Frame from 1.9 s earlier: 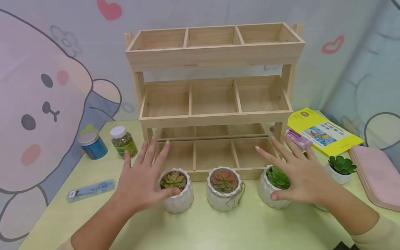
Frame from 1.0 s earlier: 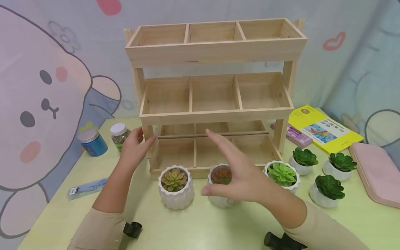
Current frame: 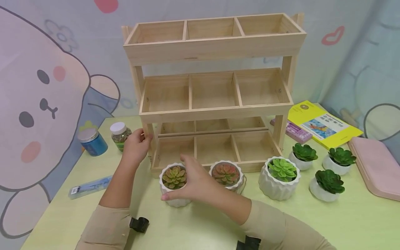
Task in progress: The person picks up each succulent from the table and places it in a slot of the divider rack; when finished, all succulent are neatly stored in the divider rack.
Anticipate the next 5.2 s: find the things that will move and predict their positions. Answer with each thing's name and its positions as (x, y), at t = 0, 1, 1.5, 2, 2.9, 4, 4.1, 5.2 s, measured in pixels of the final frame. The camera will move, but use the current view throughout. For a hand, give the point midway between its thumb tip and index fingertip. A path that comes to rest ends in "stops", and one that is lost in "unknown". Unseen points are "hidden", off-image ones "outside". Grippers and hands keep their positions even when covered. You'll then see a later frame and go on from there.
olive-green succulent in white scalloped pot: (176, 185) (175, 184) (175, 184) (171, 165) (164, 143) (169, 148) (170, 148) (173, 150)
right hand: (173, 171) (173, 177) (172, 175) (168, 158) (163, 136) (170, 142) (170, 142) (166, 141)

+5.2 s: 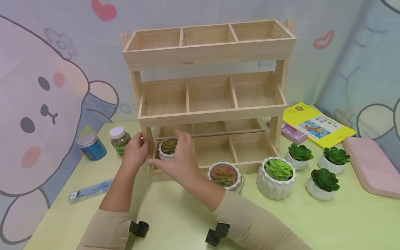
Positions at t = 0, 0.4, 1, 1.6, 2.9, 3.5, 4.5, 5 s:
reddish succulent in white pot with twine: (224, 178) (224, 178) (224, 178) (223, 182) (221, 177) (215, 154) (210, 143) (211, 146)
right hand: (164, 143) (179, 154) (213, 162) (220, 175) (215, 170) (210, 150) (208, 138) (208, 141)

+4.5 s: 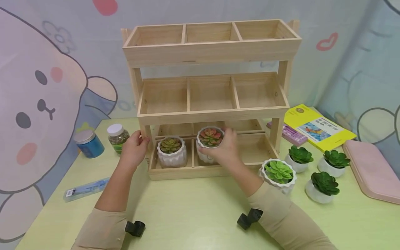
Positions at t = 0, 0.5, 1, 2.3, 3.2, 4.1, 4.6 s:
right hand: (208, 138) (208, 141) (208, 142) (225, 141) (267, 160) (269, 171) (266, 168)

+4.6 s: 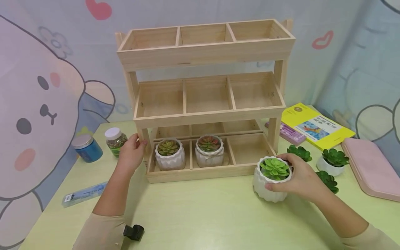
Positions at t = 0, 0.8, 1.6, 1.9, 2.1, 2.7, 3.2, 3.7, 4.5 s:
light green succulent in white scalloped pot: (273, 178) (256, 147) (251, 141) (250, 144) stops
right hand: (264, 168) (250, 140) (245, 136) (245, 136) (244, 138) (242, 139) (244, 140) (262, 138) (312, 170)

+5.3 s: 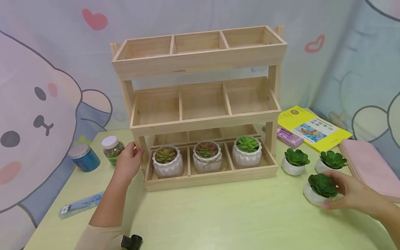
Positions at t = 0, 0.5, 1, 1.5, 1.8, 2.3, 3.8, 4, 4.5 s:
dark green succulent in small white pot: (321, 190) (314, 184) (266, 185) (201, 190) (178, 175) (153, 117) (151, 112) stops
right hand: (309, 185) (302, 180) (259, 183) (200, 189) (179, 175) (157, 122) (156, 115) (156, 115) (161, 114)

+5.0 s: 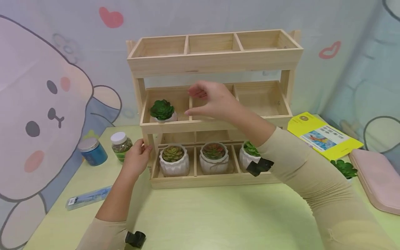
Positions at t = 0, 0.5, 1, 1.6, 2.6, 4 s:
right hand: (186, 105) (247, 126) (296, 142) (308, 159) (301, 168) (295, 162)

